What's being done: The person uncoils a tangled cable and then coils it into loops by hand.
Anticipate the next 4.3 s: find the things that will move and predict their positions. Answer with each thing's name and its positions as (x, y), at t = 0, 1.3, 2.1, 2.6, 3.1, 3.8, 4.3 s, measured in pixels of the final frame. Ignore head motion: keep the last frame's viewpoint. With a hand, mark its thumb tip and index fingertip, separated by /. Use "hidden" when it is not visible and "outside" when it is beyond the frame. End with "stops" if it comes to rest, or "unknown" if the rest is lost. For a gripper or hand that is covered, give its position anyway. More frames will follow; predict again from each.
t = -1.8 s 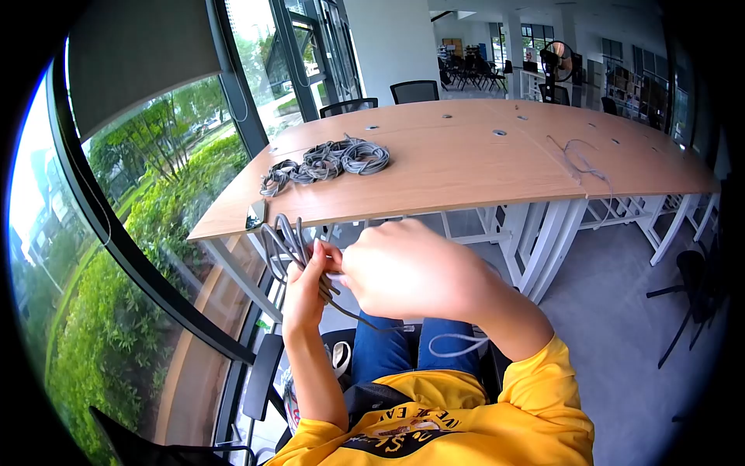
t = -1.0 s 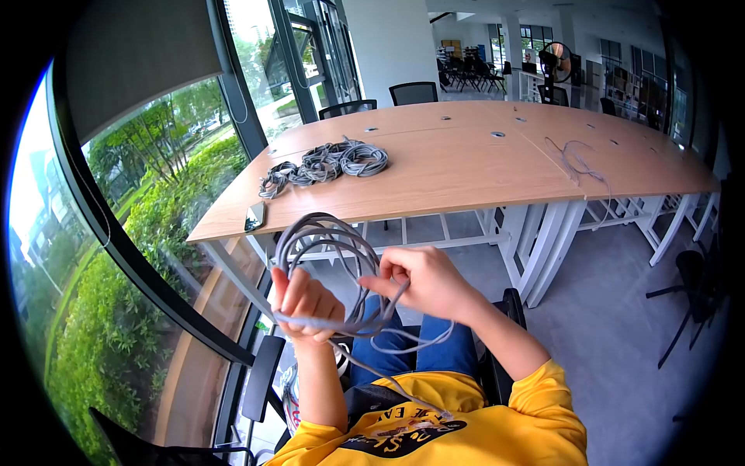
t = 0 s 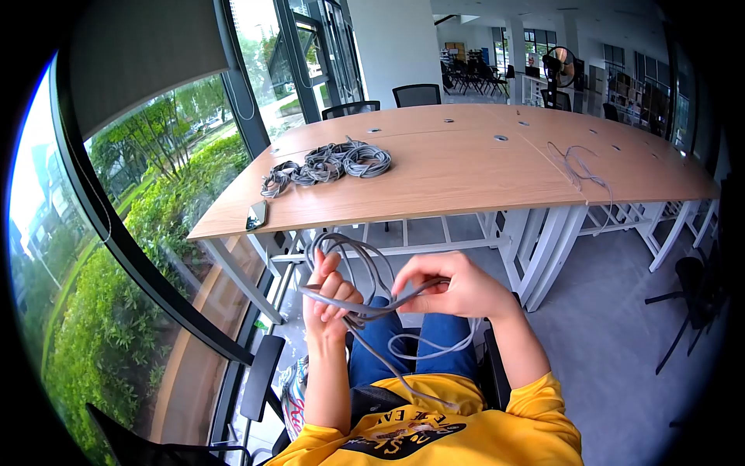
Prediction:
gray network cable: (355, 297) (343, 288) (362, 286) (373, 308) (386, 292) (401, 288) (398, 287)
left hand: (312, 253)/(317, 272) (292, 271)/(303, 311) (340, 285)/(355, 321) (311, 314)/(321, 360) (313, 262)/(348, 289) (331, 273)/(374, 269) (323, 257)/(370, 280)
right hand: (402, 306)/(406, 295) (394, 270)/(382, 254) (396, 268)/(389, 251) (381, 277)/(359, 253) (399, 266)/(399, 259) (416, 260)/(402, 246) (422, 236)/(402, 227)

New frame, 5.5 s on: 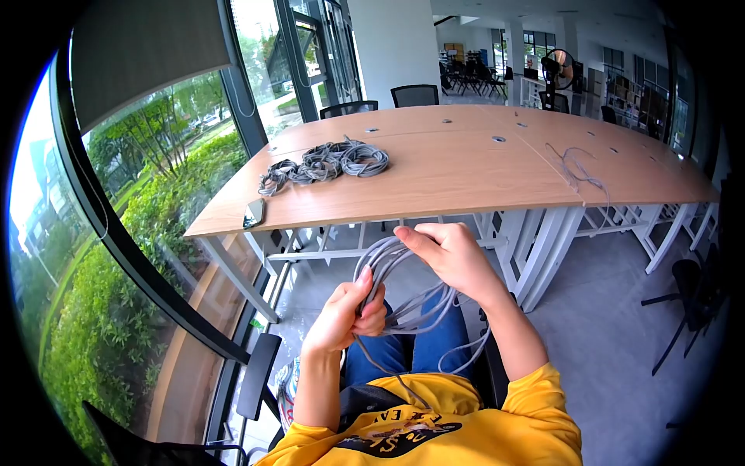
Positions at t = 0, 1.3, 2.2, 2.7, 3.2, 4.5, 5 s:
gray network cable: (404, 285) (381, 269) (382, 265) (394, 269) (407, 245) (410, 201) (354, 211)
left hand: (360, 266)/(362, 312) (310, 254)/(334, 300) (296, 249)/(330, 291) (333, 237)/(386, 256) (373, 274)/(382, 241) (394, 208)/(368, 208) (325, 188)/(321, 205)
right hand: (402, 234)/(426, 256) (407, 232)/(405, 264) (425, 218)/(431, 261) (407, 243)/(401, 235) (434, 202)/(426, 215) (436, 174)/(432, 159) (503, 208)/(502, 201)

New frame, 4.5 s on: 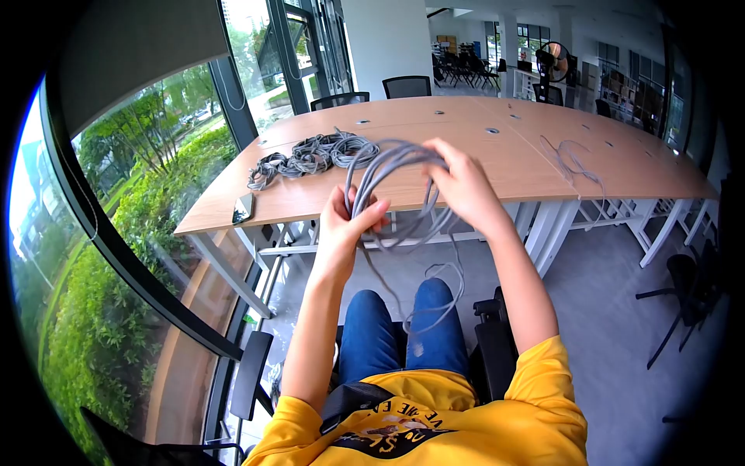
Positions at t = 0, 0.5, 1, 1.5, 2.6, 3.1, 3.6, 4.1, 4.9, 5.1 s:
gray network cable: (402, 196) (343, 205) (362, 196) (387, 255) (389, 245) (401, 245) (402, 215) (408, 209) (358, 209) (367, 184)
left hand: (385, 203)/(357, 203) (313, 183)/(309, 200) (317, 201)/(326, 224) (288, 208)/(308, 216) (368, 254)/(362, 261) (360, 261)/(353, 271) (347, 246)/(337, 264) (324, 256)/(330, 280) (253, 253)/(272, 300) (276, 252)/(298, 288)
right hand: (429, 167)/(424, 151) (498, 202)/(497, 194) (458, 229)/(462, 179) (445, 200)/(449, 197) (412, 244)/(429, 256) (441, 236)/(448, 244) (467, 197)/(471, 203) (495, 171)/(496, 181) (409, 253)/(415, 260) (432, 208)/(421, 235)

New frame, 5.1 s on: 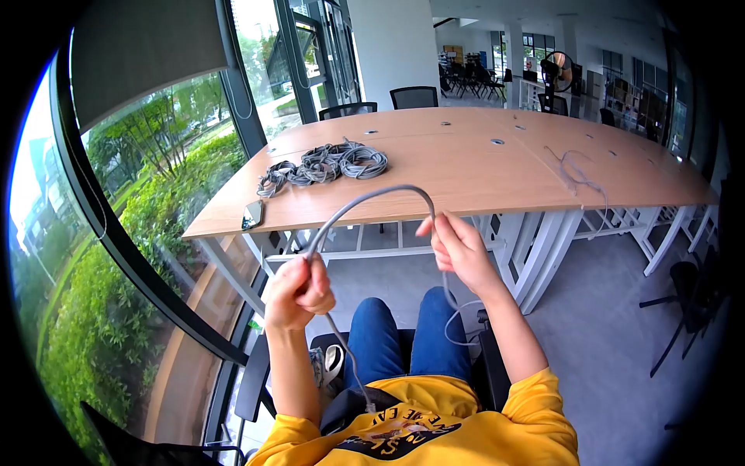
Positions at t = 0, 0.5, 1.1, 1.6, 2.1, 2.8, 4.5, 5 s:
gray network cable: (378, 192) (342, 219) (379, 227) (358, 251) (345, 255) (369, 276) (383, 278) (376, 269)
left hand: (291, 254)/(311, 290) (240, 239)/(275, 198) (376, 244)/(390, 264) (326, 244)/(355, 275) (292, 256)/(298, 302) (302, 254)/(319, 288) (329, 255)/(341, 291) (324, 249)/(333, 285)
right hand: (440, 216)/(428, 242) (393, 277)/(395, 279) (377, 305)/(387, 300) (398, 248)/(406, 251) (333, 250)/(357, 215) (394, 258)/(383, 263) (424, 239)/(412, 276) (410, 223)/(404, 260)

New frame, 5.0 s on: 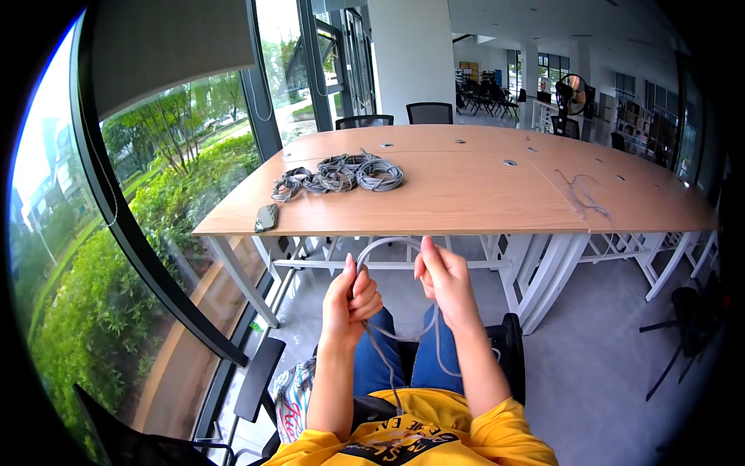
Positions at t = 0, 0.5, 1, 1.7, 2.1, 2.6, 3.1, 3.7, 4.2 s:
gray network cable: (396, 280) (396, 254) (441, 249) (429, 254) (400, 280) (410, 278) (413, 281) (430, 234) (440, 137)
left hand: (345, 257)/(353, 292) (344, 230)/(350, 264) (402, 225)/(404, 258) (386, 227)/(390, 259) (355, 259)/(386, 285) (370, 253)/(378, 292) (366, 257)/(372, 296) (391, 204)/(390, 236) (411, 115)/(412, 131)
right hand: (431, 238)/(423, 273) (429, 212)/(420, 247) (478, 214)/(471, 244) (465, 217)/(457, 248) (435, 235)/(422, 255) (431, 258)/(424, 275) (444, 253)/(439, 274) (456, 211)/(453, 230) (454, 118)/(454, 135)

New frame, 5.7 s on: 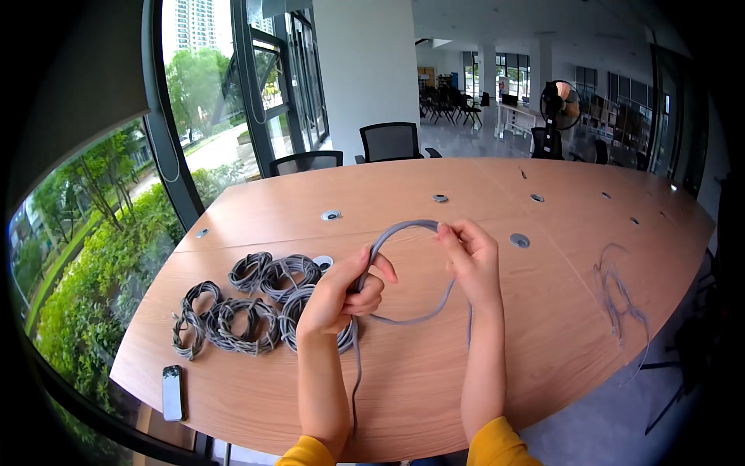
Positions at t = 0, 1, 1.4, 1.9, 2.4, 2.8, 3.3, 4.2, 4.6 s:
gray network cable: (407, 266) (378, 258) (385, 246) (375, 262) (387, 266) (377, 266) (316, 242) (308, 265) (343, 249)
left hand: (362, 249)/(389, 276) (325, 236)/(341, 254) (337, 235)/(353, 256) (330, 243)/(348, 258) (344, 244)/(369, 264) (320, 243)/(362, 220) (253, 242)/(276, 208) (228, 252)/(230, 260) (295, 241)/(309, 270)
right hand: (443, 228)/(441, 242) (404, 239)/(403, 241) (411, 224)/(407, 227) (407, 239)/(405, 251) (422, 234)/(413, 252) (399, 246)/(390, 256) (382, 232)/(395, 230) (377, 311)/(383, 318) (391, 289)/(402, 290)

